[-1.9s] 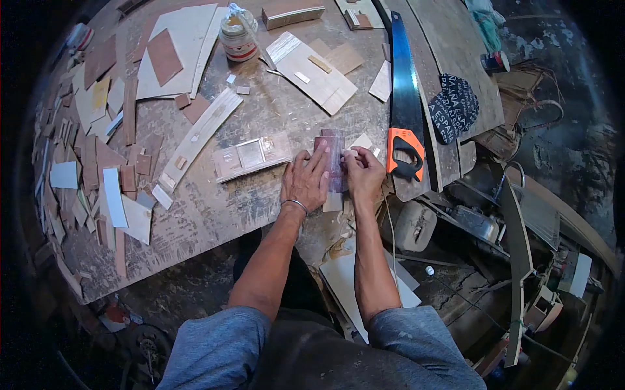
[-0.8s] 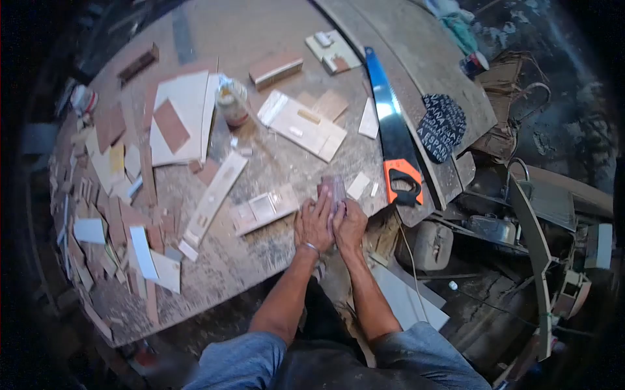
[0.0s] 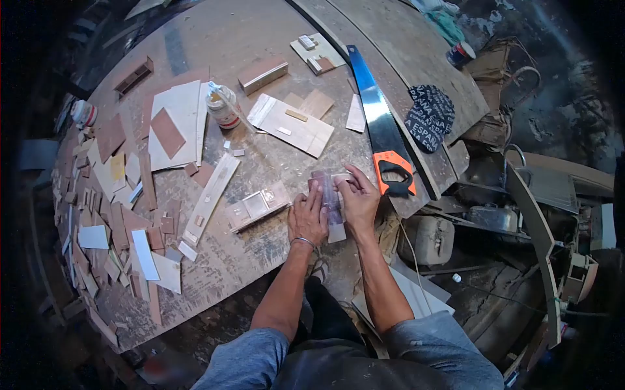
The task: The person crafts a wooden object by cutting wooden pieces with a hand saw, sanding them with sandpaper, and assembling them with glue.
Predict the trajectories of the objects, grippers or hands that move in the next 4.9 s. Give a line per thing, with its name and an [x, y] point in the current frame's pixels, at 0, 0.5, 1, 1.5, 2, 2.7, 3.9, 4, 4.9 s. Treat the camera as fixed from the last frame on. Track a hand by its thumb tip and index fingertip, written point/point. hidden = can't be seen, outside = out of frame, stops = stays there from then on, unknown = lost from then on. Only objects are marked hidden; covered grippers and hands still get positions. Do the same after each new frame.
small pale wooden strip: [342, 175] [339, 191] hidden hidden hidden [337, 176] [351, 221] hidden hidden
left hand: [323, 211]/[319, 188] [323, 210]/[320, 188] [321, 212]/[318, 188] [320, 212]/[319, 189] [321, 213]/[319, 191] [324, 212]/[322, 193] [330, 214]/[330, 202] [328, 218]/[329, 199] [323, 214]/[325, 200]
right hand: [338, 181]/[345, 167] [346, 185]/[348, 173] [329, 192]/[330, 189] [325, 188]/[327, 182] [327, 194]/[328, 185] [339, 182]/[342, 170] [360, 216]/[363, 207] [345, 204]/[348, 197] [332, 207]/[332, 204]

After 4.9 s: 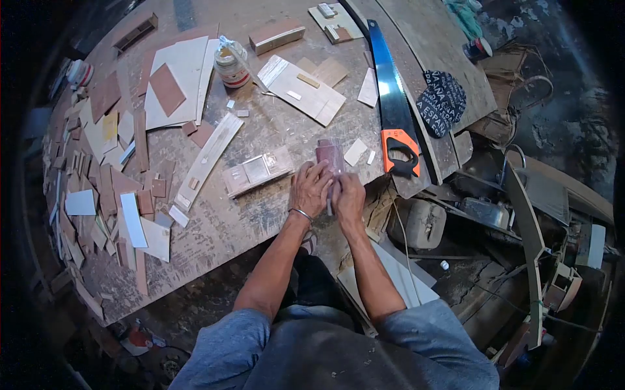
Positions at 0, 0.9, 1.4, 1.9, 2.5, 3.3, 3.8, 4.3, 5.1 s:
right hand: [337, 179]/[337, 175] [337, 168]/[337, 166] [336, 164]/[336, 161] [337, 167]/[337, 161] [337, 173]/[338, 171] [336, 164]/[336, 160] [339, 146]/[339, 142] [375, 165]/[374, 149] [335, 175]/[337, 164]

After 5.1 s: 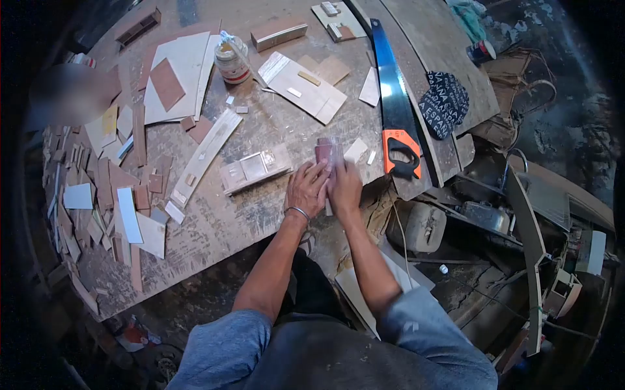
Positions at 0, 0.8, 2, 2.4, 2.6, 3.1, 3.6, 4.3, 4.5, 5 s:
small pale wooden strip: hidden [363, 167] hidden hidden hidden [356, 180] [346, 182] hidden hidden hidden
left hand: [325, 183]/[328, 170] [326, 183]/[328, 173] [320, 187]/[326, 171] [319, 187]/[328, 170] [324, 185]/[327, 169] [330, 171]/[334, 164] [337, 173]/[342, 168] [321, 184]/[328, 170] [319, 187]/[326, 170] [319, 188]/[324, 175]
right hand: [334, 175]/[336, 163] [370, 166]/[367, 153] [333, 175]/[334, 171] [333, 169]/[336, 165] [332, 144]/[336, 133] [360, 183]/[361, 174] [363, 191]/[365, 181] [333, 175]/[334, 173] [332, 170]/[333, 169] [331, 166]/[334, 162]

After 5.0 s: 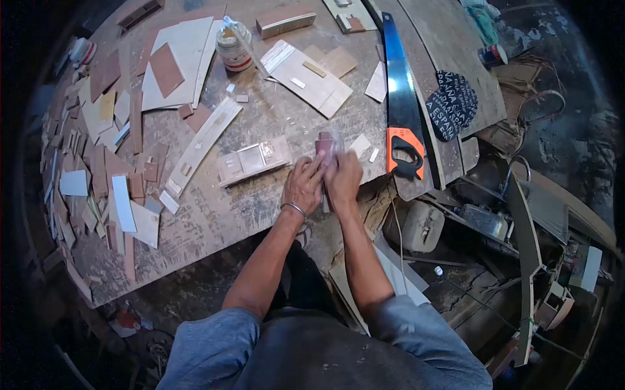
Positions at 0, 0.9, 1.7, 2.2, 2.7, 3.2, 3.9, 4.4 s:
small pale wooden strip: hidden [363, 136] [367, 149] hidden hidden hidden hidden hidden
right hand: [332, 162]/[335, 159] [366, 140]/[368, 128] [364, 154]/[363, 146] [333, 170]/[336, 166] [330, 155]/[333, 151] [334, 162]/[336, 158] [341, 166]/[341, 159] [341, 171]/[341, 163]

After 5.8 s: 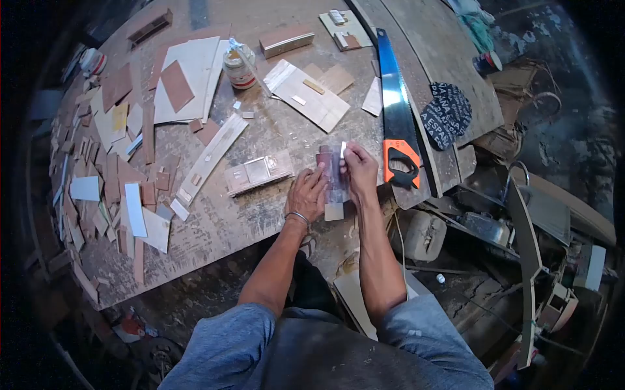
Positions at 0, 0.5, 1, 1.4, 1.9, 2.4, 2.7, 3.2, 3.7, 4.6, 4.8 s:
small pale wooden strip: [343, 150] [356, 179] hidden hidden hidden [341, 196] hidden hidden hidden hidden [260, 169]
wooden box assembly with rectangular cutout: [259, 173] [259, 173] [259, 173] [259, 173] [259, 173] [259, 173] [259, 173] [259, 173] [259, 170] [232, 177] [235, 193]
left hand: [322, 188]/[326, 177] [325, 187]/[327, 174] [323, 187]/[326, 167] [322, 187]/[326, 168] [322, 189]/[326, 172] [283, 219]/[285, 214] [208, 179]/[211, 167] [229, 203]/[222, 167] [251, 190]/[251, 182] [190, 194]/[202, 161] [191, 212]/[210, 179]
right hand: [344, 150]/[343, 145] [364, 189]/[361, 172] [336, 164]/[340, 158] [332, 182]/[335, 176] [333, 178]/[335, 170] [346, 199]/[342, 195] [314, 187]/[312, 183] [291, 178]/[283, 148] [290, 180]/[284, 162] [219, 193]/[223, 162] [225, 206]/[234, 180]

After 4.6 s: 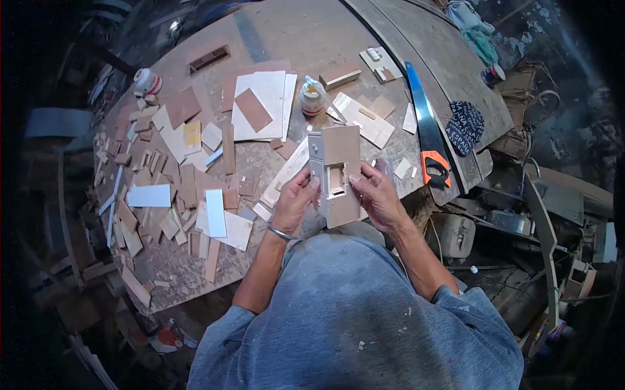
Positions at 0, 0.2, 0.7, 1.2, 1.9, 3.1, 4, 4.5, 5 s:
small pale wooden strip: hidden [366, 166] [370, 164] [372, 164] [355, 129] [295, 164] [303, 165] [312, 177] [323, 185]
wooden box assembly with rectangular cutout: [336, 175] [337, 187] [330, 181] [298, 168] [317, 157] [323, 174] [321, 178] [321, 197] [328, 210]
left hand: [317, 183]/[315, 164] [321, 193]/[323, 176] [317, 183]/[322, 167] [288, 165]/[295, 159] [303, 155]/[305, 153] [303, 176]/[307, 171] [302, 181]/[308, 174] [307, 194]/[309, 182] [314, 203]/[314, 187]
right hand: [352, 177]/[344, 162] [347, 188]/[343, 175] [352, 176]/[346, 163] [376, 161]/[377, 155] [359, 135]/[354, 133] [306, 167]/[302, 161] [342, 151]/[340, 132] [327, 180]/[314, 167] [325, 193]/[303, 180]

